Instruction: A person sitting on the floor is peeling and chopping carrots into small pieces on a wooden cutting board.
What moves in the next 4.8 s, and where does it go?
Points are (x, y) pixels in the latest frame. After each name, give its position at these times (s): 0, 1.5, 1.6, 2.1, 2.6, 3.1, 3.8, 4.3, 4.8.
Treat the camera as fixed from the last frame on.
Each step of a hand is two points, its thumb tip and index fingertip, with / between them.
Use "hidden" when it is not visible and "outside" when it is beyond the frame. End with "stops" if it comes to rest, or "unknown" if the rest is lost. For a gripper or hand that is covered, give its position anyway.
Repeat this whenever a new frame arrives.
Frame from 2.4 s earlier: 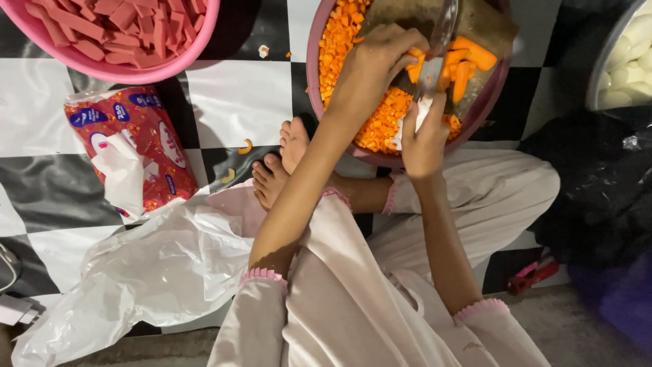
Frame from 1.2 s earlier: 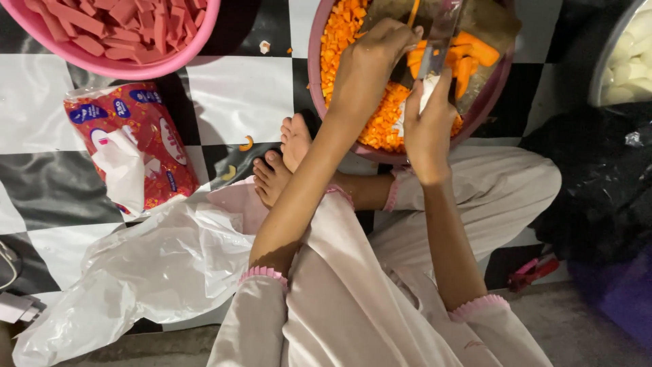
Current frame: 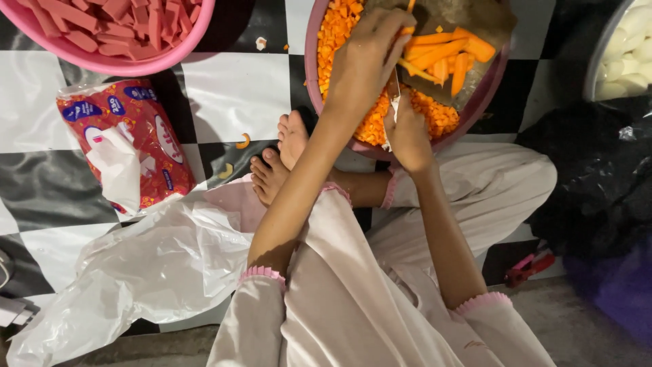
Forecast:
white-handled kitchen knife: (396, 76) (406, 56) (415, 56) (430, 64) (410, 63) (411, 60) (401, 65) (399, 59) (411, 60)
long carrot slice: (404, 33) (393, 48) (383, 50) (381, 42) (390, 54) (383, 46) (389, 48) stops
left hand: (406, 40)/(409, 21) (388, 51)/(386, 39) (379, 41)/(379, 37) (368, 8)/(359, 8) (389, 96)/(387, 96) (383, 95)/(383, 81) (387, 78)/(378, 59) (385, 51)/(382, 34) (392, 46)/(381, 21)
right hand: (391, 114)/(400, 98) (398, 94)/(415, 70) (405, 94)/(418, 75) (420, 105)/(429, 91) (404, 98)/(413, 83) (404, 96)/(413, 83) (397, 104)/(411, 87) (391, 97)/(409, 79) (405, 102)/(419, 82)

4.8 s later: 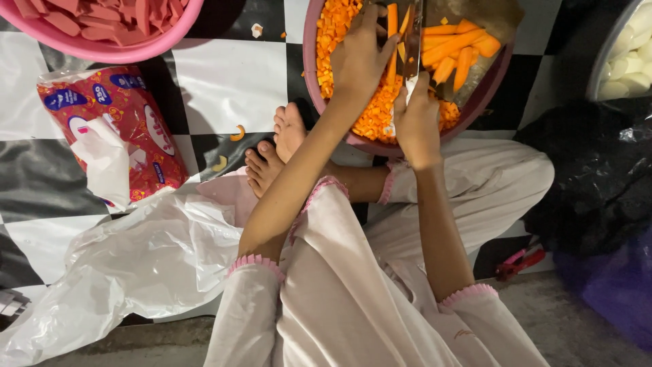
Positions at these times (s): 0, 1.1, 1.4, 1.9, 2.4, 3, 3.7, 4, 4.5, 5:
white-handled kitchen knife: (413, 53) (398, 51) (398, 51) (400, 61) (399, 60) (405, 53) (423, 110) (412, 104) (387, 60) (395, 53)
long carrot slice: (392, 43) (386, 38) (386, 43) (391, 59) (391, 59) (379, 44) (369, 26) (361, 33) (362, 39) (359, 40)
left hand: (393, 38)/(382, 11) (381, 35)/(383, 0) (381, 33)/(383, 7) (452, 17)/outside unknown
right hand: (405, 96)/(420, 75) (393, 93)/(410, 70) (393, 94)/(410, 73) (394, 97)/(411, 79) (392, 94)/(404, 84) (395, 97)/(414, 77) (402, 145)/(421, 131) (397, 144)/(410, 127) (386, 110)/(398, 95) (390, 103)/(401, 87)

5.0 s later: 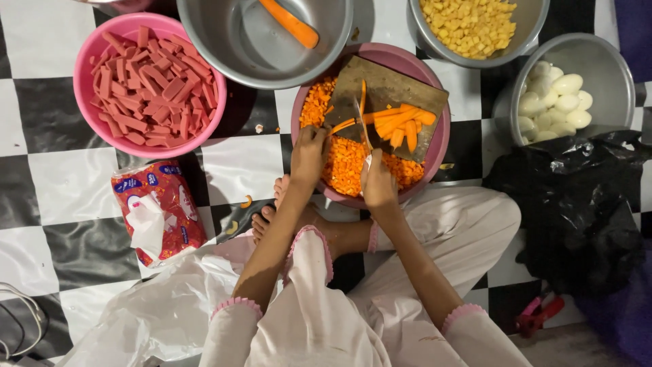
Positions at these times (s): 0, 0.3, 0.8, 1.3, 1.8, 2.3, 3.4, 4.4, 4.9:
white-handled kitchen knife: (364, 131) (357, 114) (353, 114) (352, 112) (348, 111) (350, 108) (350, 117) (344, 117) (339, 117)
left hand: (328, 138)/(327, 133) (328, 139)/(327, 135) (329, 139)/(326, 134) (330, 137)/(327, 133) (329, 135)/(326, 132) (330, 132)/(328, 130) (343, 132)/(339, 128) (327, 138)/(326, 132) (327, 135)/(322, 133)
right hand: (366, 166)/(375, 153) (362, 152)/(370, 136) (360, 149)/(365, 133) (360, 149)/(366, 133) (357, 146)/(363, 130) (356, 143)/(360, 130) (360, 156)/(365, 142) (354, 155)/(358, 141) (353, 152)/(357, 135)

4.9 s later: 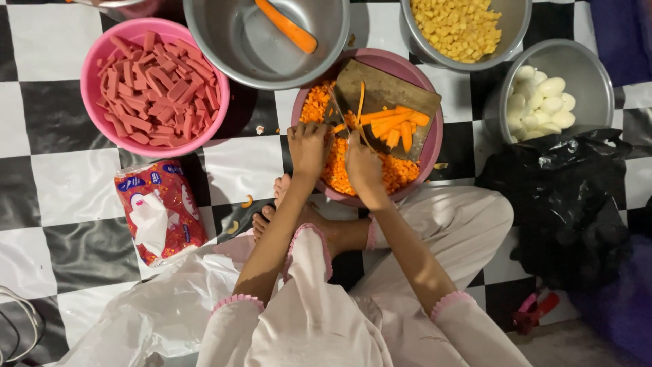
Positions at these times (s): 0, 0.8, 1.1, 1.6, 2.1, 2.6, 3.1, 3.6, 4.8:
white-handled kitchen knife: (341, 114) (339, 109) (339, 106) (340, 114) (338, 113) (337, 114) (374, 132) (421, 166) (418, 166)
thin curved carrot strip: (367, 143) (367, 143) (367, 143) (367, 143) (367, 143) (367, 143) (367, 143) (367, 143) (369, 110)
left hand: (330, 131)/(325, 128) (331, 131)/(328, 132) (328, 132)/(328, 131) (329, 130)/(327, 130) (327, 122)/(319, 130) (323, 130)/(325, 125) (336, 126)/(335, 124) (367, 130)/(362, 123) (354, 129)/(348, 127)
right hand: (355, 147)/(358, 132) (351, 145)/(353, 130) (350, 144)/(353, 130) (351, 148)/(354, 133) (349, 147)/(351, 131) (348, 149)/(349, 129) (369, 163)/(376, 148) (402, 187)/(411, 180) (402, 185)/(413, 174)

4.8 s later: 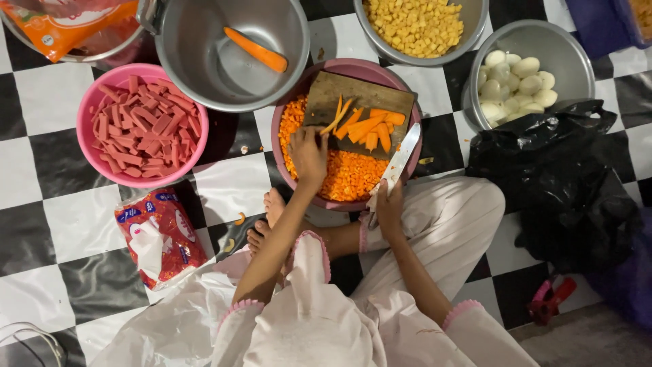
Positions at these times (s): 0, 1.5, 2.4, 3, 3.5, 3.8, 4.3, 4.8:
white-handled kitchen knife: (398, 163) (341, 148) (349, 145) (346, 134) (333, 122) (329, 122) (327, 120) (324, 117)
thin straight carrot strip: (337, 113) (328, 130) (331, 127) (324, 135) (326, 138) (326, 140) (328, 140) (327, 133)
thin curved carrot strip: (341, 115) (330, 128) (332, 125) (326, 133) (327, 135) (326, 137) (327, 136) (326, 131)
left hand: (329, 135)/(323, 134) (315, 138)/(323, 127) (324, 135)/(318, 135) (307, 145)/(311, 140) (308, 144)/(311, 142) (309, 145)/(310, 144) (311, 146)/(313, 146) (314, 146)/(316, 145)
right hand: (384, 183)/(395, 172) (352, 183)/(355, 164) (357, 176)/(364, 161) (353, 167)/(359, 153) (346, 155)/(350, 137) (346, 152)/(347, 136) (344, 146)/(344, 133) (341, 147)/(341, 134)

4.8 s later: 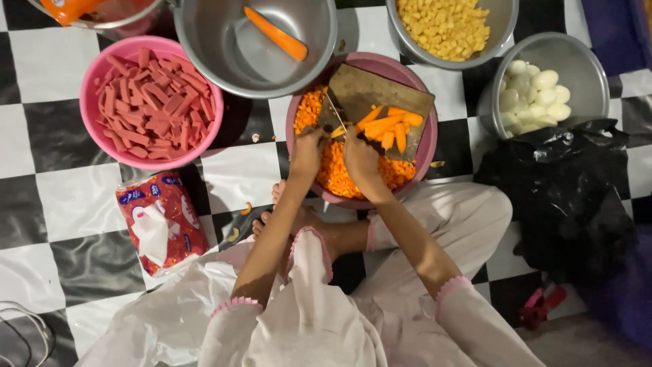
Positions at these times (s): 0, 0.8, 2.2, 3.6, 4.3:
right hand: (352, 147)/(353, 134) (346, 146)/(346, 131) (344, 146)/(346, 133) (335, 155)/(345, 134) (342, 144)/(349, 136)

